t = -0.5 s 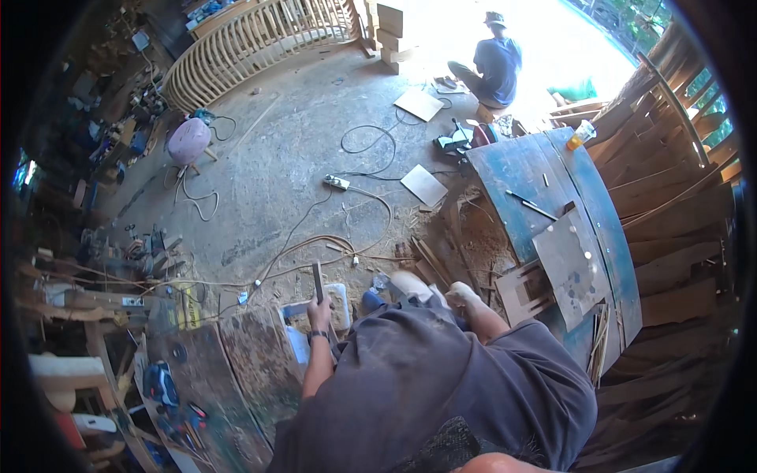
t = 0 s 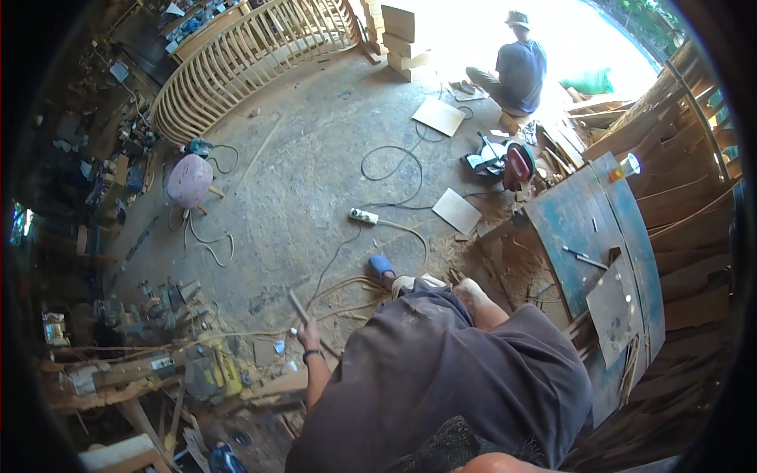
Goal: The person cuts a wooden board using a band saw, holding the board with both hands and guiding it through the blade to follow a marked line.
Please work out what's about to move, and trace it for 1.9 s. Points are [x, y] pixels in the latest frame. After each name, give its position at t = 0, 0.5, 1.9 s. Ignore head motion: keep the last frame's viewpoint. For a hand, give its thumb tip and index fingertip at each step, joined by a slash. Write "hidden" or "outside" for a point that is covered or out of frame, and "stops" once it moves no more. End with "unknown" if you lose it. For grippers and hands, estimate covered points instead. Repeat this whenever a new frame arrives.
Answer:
curved wooden strip: [311, 326] hidden [146, 128]
left hand: [303, 322]/[304, 324] [289, 325]/[290, 331] [139, 127]/[142, 128]
right hand: [446, 290]/[447, 294] [334, 189]/[339, 191] [238, 127]/[241, 129]

